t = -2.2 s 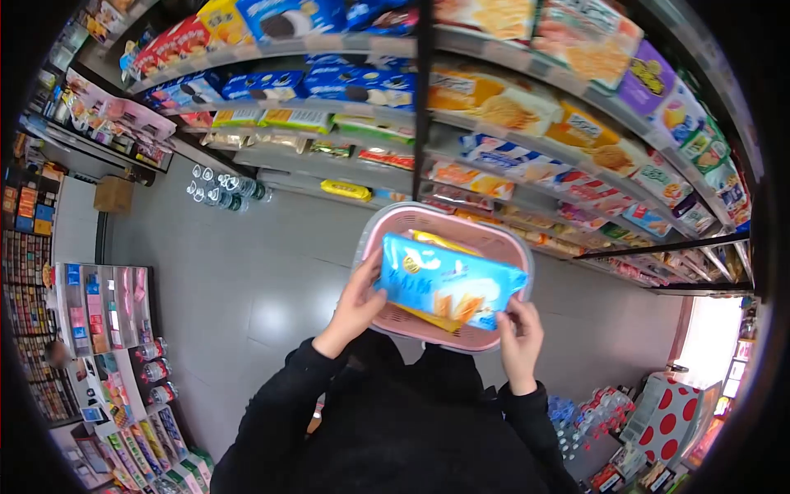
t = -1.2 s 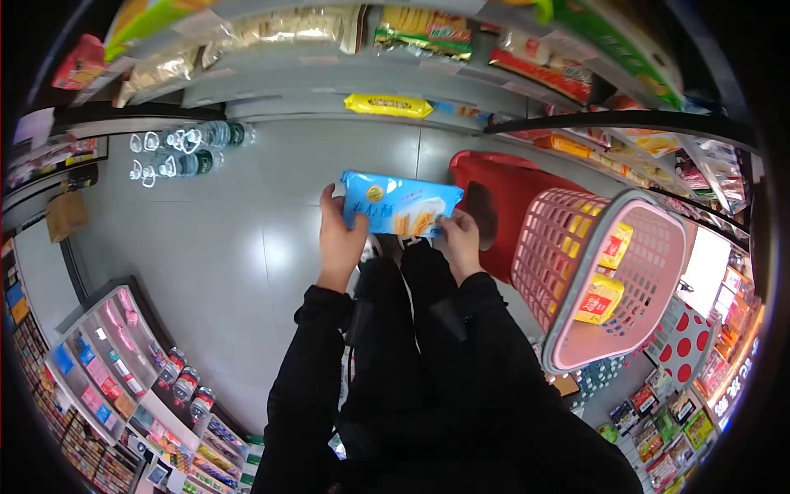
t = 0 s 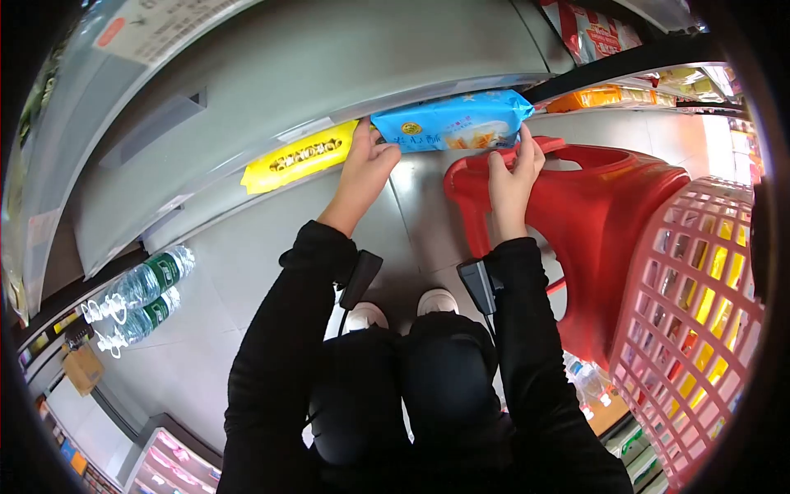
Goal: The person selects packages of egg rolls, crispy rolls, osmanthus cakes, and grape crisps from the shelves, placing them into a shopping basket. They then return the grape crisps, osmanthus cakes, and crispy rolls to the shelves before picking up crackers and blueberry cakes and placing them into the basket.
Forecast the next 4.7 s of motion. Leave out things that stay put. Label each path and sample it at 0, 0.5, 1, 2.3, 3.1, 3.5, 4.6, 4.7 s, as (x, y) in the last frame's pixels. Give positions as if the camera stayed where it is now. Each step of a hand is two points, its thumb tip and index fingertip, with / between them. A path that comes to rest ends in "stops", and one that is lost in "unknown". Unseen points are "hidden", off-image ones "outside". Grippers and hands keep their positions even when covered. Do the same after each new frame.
blue crispy roll package: (451, 122) (439, 115) (438, 115) (428, 118) stops
left hand: (396, 148)/(372, 110) (376, 144)/(378, 116) (395, 148)/(393, 135) unknown
right hand: (497, 157)/(524, 128) (476, 137)/(497, 114) (467, 137)/(483, 117) unknown

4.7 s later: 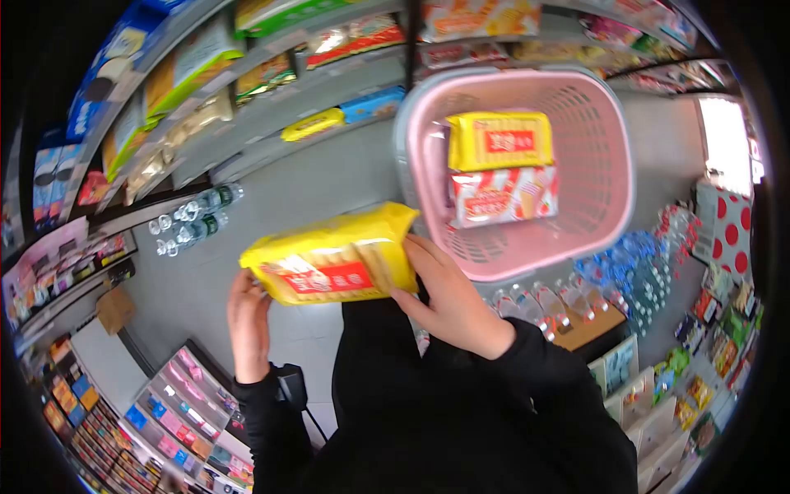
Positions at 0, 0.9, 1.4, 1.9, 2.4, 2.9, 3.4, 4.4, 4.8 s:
yellow egg roll package: (331, 258) (260, 209) (270, 192) (255, 148) stops
yellow egg roll package: (500, 140) (500, 140) (500, 140) (500, 140) (500, 140) (500, 140) (500, 140) (508, 139) (576, 148)
left hand: (255, 289)/(257, 261) (236, 219)/(236, 212) (246, 199)/(248, 195) (234, 163)/(232, 156) (246, 161)/(245, 154) (256, 193)/(258, 187) (306, 233)/(319, 220) (495, 134)/(490, 132) (542, 146)/(541, 133)
right hand: (401, 291)/(404, 241) (280, 209)/(294, 196) (286, 191)/(294, 190) (267, 155)/(271, 143) (279, 160)/(285, 142) (281, 200)/(281, 191) (326, 275)/(330, 261) (543, 143)/(548, 141) (617, 165)/(627, 152)

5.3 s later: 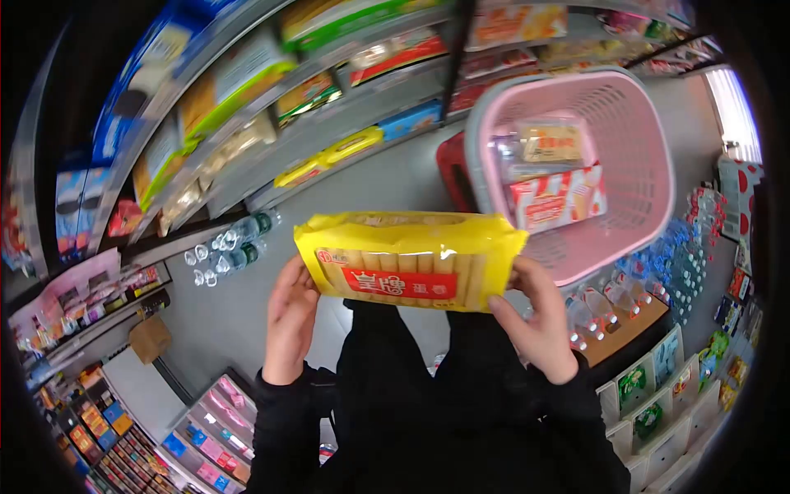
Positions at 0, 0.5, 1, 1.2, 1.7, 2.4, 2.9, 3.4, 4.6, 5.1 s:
yellow egg roll package: (407, 261) (274, 268) (272, 230) (262, 212) (257, 197) stops
left hand: (313, 294)/(316, 245) (243, 283)/(247, 269) (246, 236)/(249, 233) (246, 224)/(246, 219) (238, 205)/(242, 203) (237, 205)/(243, 200) (243, 208)/(246, 210) (272, 246)/(282, 243) (592, 190)/(586, 157) (529, 183)/(513, 186)
right hand: (491, 300)/(506, 262) (291, 270)/(299, 260) (287, 233)/(291, 223) (277, 214)/(281, 204) (271, 199)/(271, 189) (277, 205)/(278, 190) (280, 221)/(280, 202) (308, 274)/(304, 254) (643, 176)/(643, 154) (599, 188)/(607, 188)

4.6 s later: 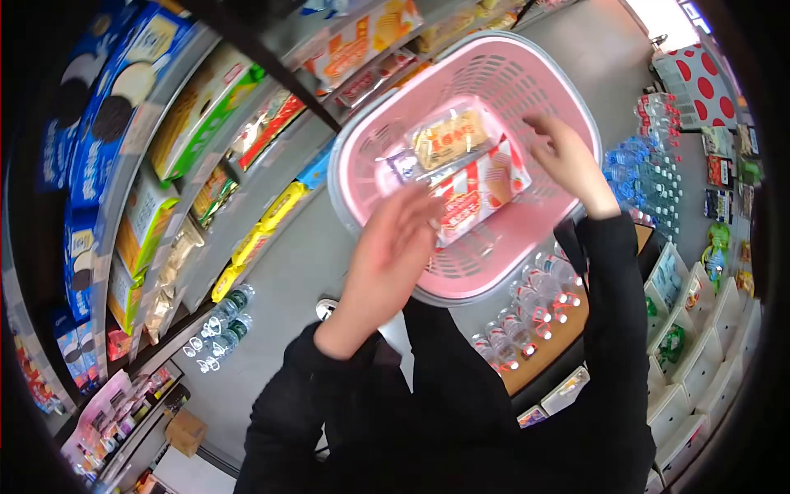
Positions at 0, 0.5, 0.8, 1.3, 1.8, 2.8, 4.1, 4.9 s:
red and white wafer package: (475, 191) (475, 189) (474, 190) (485, 162) (341, 226) (271, 192) (293, 152) (293, 152)
left hand: (427, 226)/(423, 183) (428, 196)/(417, 203) (443, 194)/(447, 196) (440, 176)/(443, 176) (251, 328)/(229, 270) (250, 231)/(247, 219) (272, 219)/(266, 209) (445, 160)/(432, 161)
right hand: (535, 146)/(530, 119) (512, 163)/(523, 157) (506, 167)/(515, 164) (528, 137)/(538, 132) (496, 240)/(538, 142) (307, 181)/(308, 166) (308, 247)/(304, 225) (502, 142)/(502, 134)

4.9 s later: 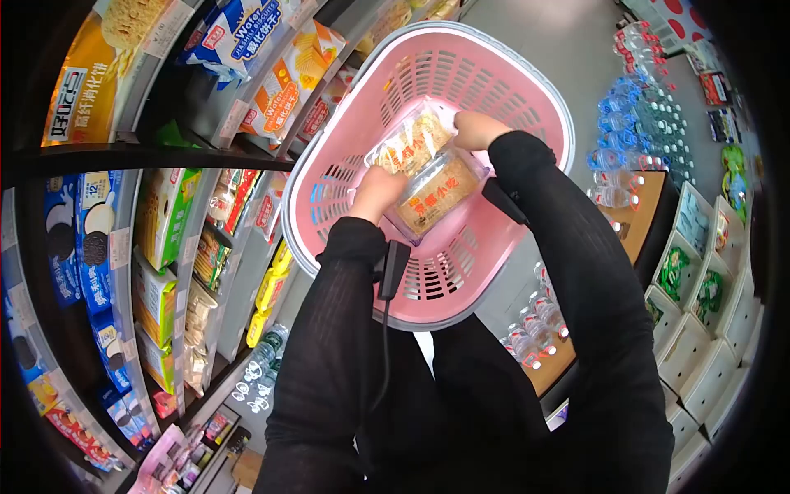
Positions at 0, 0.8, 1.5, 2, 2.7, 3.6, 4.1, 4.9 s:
clear pastry tray with orange lettering: (410, 143) (425, 143) (294, 331) (260, 284) (250, 261) stops
left hand: (399, 179)/(390, 182) (391, 159)/(396, 163) (250, 365)/(253, 343) (239, 314)/(241, 306) (232, 288)/(236, 284) (357, 323)/(362, 274) (393, 184)/(392, 189) (402, 193)/(403, 205)
right hand: (456, 141)/(456, 130) (457, 110)/(462, 117) (312, 349)/(301, 330) (274, 275)/(271, 270) (259, 258)/(261, 244) (379, 344)/(375, 323) (461, 158)/(470, 148) (459, 152)/(469, 147)

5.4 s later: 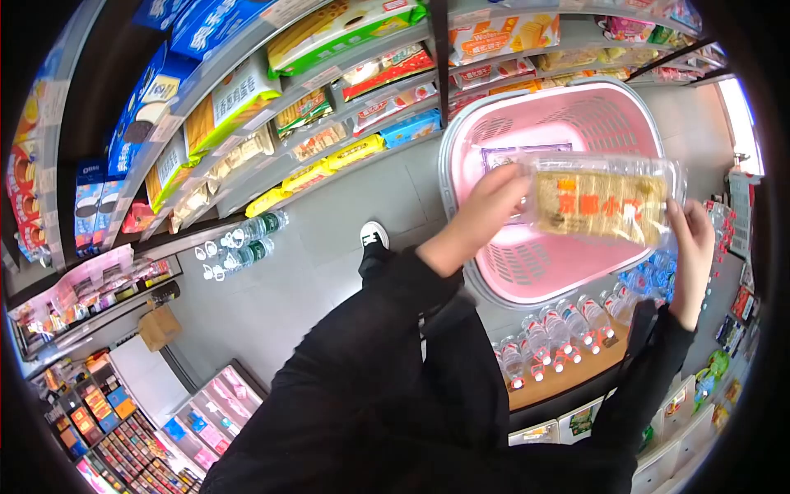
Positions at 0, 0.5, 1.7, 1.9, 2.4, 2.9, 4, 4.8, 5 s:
clear pastry tray with orange lettering: (599, 204) (310, 248) (268, 174) stops
purple-edged sesame snack bag: (518, 157) (518, 157) (518, 157) (518, 157) (518, 157) (518, 157) (538, 184) (581, 204) (424, 232)
left hand: (524, 182)/(532, 174) (255, 243)/(268, 236) (244, 184)/(242, 178) (248, 189)/(244, 183) (336, 252)/(341, 242) (582, 161)/(572, 143) (500, 165)/(487, 175) (514, 145)/(524, 136) (320, 204)/(336, 170)
right hand: (674, 203)/(673, 216) (350, 248)/(356, 238) (283, 171)/(284, 165) (289, 186)/(292, 177) (349, 286)/(348, 267) (606, 186)/(607, 169) (567, 180)/(575, 184) (662, 245)/(664, 222) (564, 267)/(565, 239)

